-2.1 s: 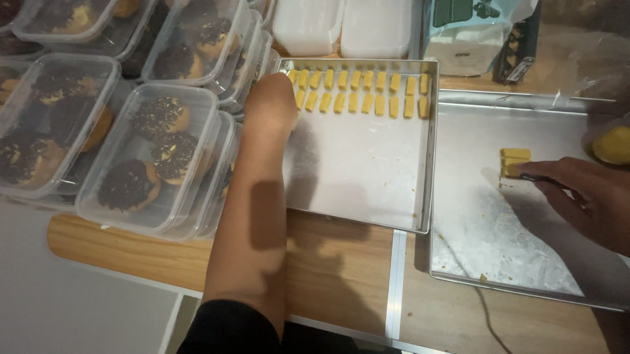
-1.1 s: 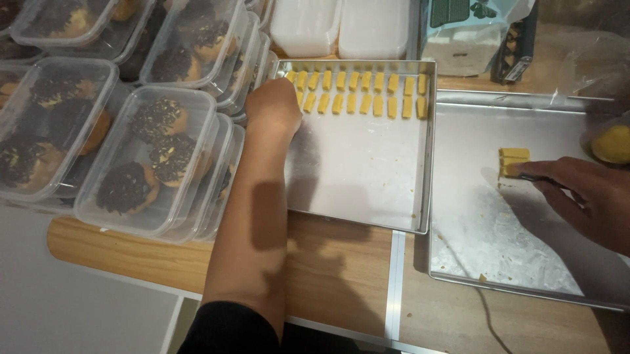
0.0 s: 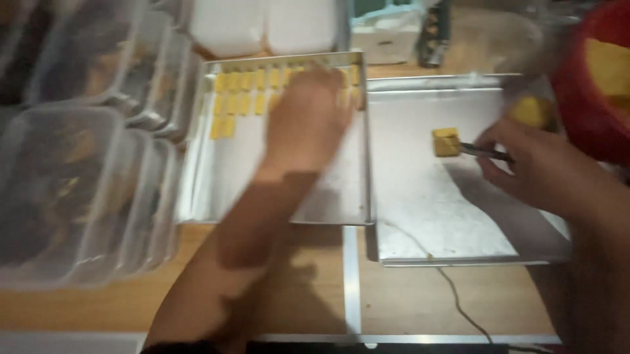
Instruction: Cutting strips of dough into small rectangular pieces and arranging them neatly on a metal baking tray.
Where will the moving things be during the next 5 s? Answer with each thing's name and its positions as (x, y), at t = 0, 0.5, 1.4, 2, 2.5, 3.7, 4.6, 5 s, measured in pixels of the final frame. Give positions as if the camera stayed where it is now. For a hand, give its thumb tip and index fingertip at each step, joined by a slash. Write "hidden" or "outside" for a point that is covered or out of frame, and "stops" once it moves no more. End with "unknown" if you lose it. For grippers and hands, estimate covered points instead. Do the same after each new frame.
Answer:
small metal knife: (482, 152) (507, 157) (484, 157) (471, 156) (466, 153) (462, 155) stops
small yellow dough piece: (447, 150) (447, 150) (447, 150) (441, 151) (434, 149) (233, 93) (245, 126) (245, 127)
left hand: (353, 100)/(339, 95) (447, 218)/(433, 165) (449, 218)/(432, 169) (448, 217)/(432, 168) (426, 169)/(427, 139) (208, 107)/(238, 96) (211, 116)/(244, 122) (215, 116)/(246, 122)
right hand: (484, 168)/(484, 151) (496, 169)/(491, 159) (481, 163)/(476, 159) (469, 163)/(457, 142) (466, 160)/(449, 150) stops

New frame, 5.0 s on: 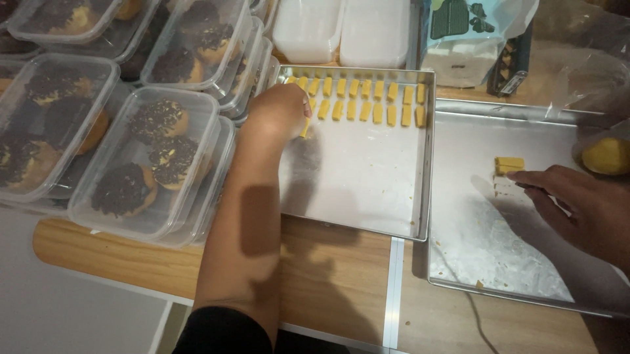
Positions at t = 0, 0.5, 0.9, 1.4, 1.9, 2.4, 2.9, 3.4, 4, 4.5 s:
small metal knife: (528, 186) (527, 187) (528, 187) (528, 187) (530, 188) (529, 187) (530, 187) (530, 186) (563, 185) (532, 200)
left hand: (285, 113)/(310, 123) (283, 110)/(306, 114) (287, 113)/(296, 121) (304, 128)/(299, 119) (280, 109)/(294, 117) (293, 120)/(301, 111) (303, 122)/(302, 109) (299, 121)/(301, 111) (505, 176)/(493, 129) (484, 202)/(486, 202)
right hand: (532, 192)/(511, 176) (530, 192)/(511, 178) (530, 195)/(512, 178) (529, 191)/(512, 180) (530, 193)/(513, 180) (530, 192)/(512, 179) (529, 193)/(512, 179) (530, 191)/(513, 178) (556, 199)/(559, 185) (532, 204)/(531, 196)

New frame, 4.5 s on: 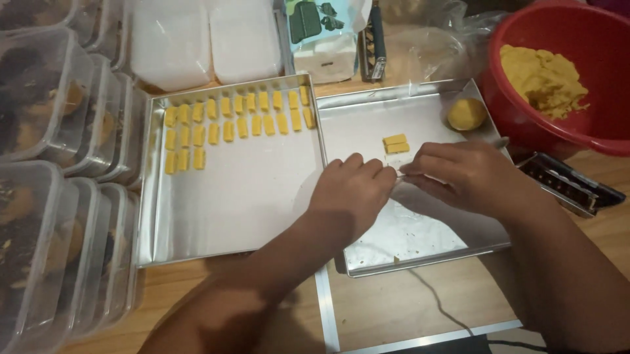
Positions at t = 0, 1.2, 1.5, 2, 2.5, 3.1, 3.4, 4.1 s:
small metal knife: (409, 177) (431, 152) (424, 153) (417, 151) (411, 154) (393, 170) (395, 172) (401, 162)
small yellow dough piece: (397, 148) (397, 148) (397, 148) (397, 148) (391, 148) (385, 161) (382, 168) hidden
left hand: (379, 186)/(380, 186) (414, 226)/(390, 166) (415, 227)/(389, 168) (412, 228)/(390, 168) (412, 218)/(386, 170) (379, 163)/(377, 148) (376, 172)/(384, 162) (189, 144)/(203, 143)
right hand: (411, 180)/(407, 173) (435, 157)/(427, 147) (427, 155)/(422, 154) (419, 154)/(416, 153) (424, 158)/(404, 148) (416, 175)/(385, 165) (419, 176)/(388, 166) (414, 167)/(393, 146)

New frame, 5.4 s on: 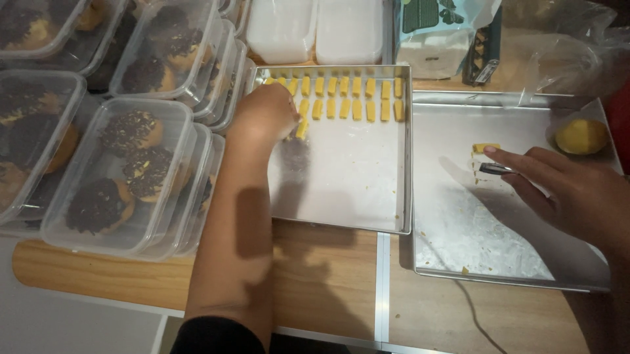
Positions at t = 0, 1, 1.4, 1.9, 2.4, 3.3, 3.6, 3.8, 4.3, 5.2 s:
small metal knife: (497, 169) (502, 169) (533, 155) (524, 156) (517, 151) hidden hidden hidden hidden hidden
small yellow dough piece: (485, 148) (485, 148) (485, 148) (485, 148) (485, 148) (481, 142) (472, 147) (467, 158) (405, 146) (314, 128)
left hand: (294, 118)/(288, 126) (303, 131)/(287, 124) (487, 184)/(457, 158) (485, 227)/(468, 169) (483, 225)/(466, 174) (481, 200)/(467, 163) (466, 147)/(468, 121) (468, 154)/(476, 142) (353, 90)/(365, 78) (296, 115)/(315, 121)
right hand: (510, 179)/(492, 149) (513, 178)/(498, 148) (541, 167)/(535, 152) (533, 163)/(527, 156) (526, 156)/(516, 152) (528, 158)/(493, 139) (513, 173)/(488, 144) (511, 182)/(479, 160) (522, 169)/(497, 148) (510, 176)/(490, 148)

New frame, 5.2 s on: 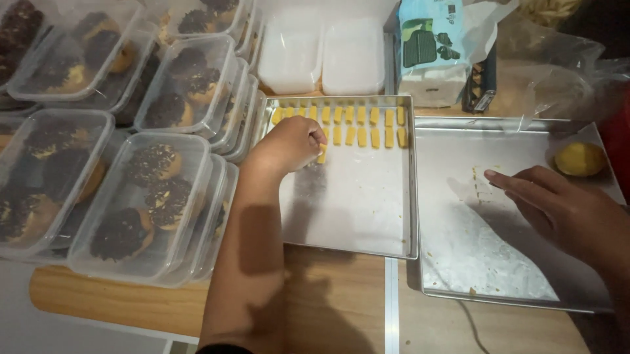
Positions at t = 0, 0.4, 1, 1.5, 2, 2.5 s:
small yellow dough piece: (322, 154) (323, 157) (321, 156) (321, 154) (334, 158) (376, 170)
left hand: (306, 143)/(324, 149) (307, 146)/(325, 154) (307, 141)/(317, 151) (314, 160)/(318, 150) (373, 150)/(366, 136) (544, 275)/(474, 276)
right hand: (513, 200)/(492, 174) (515, 198)/(495, 175) (514, 198)/(494, 174) (514, 198)/(494, 175) (519, 188)/(510, 171) outside

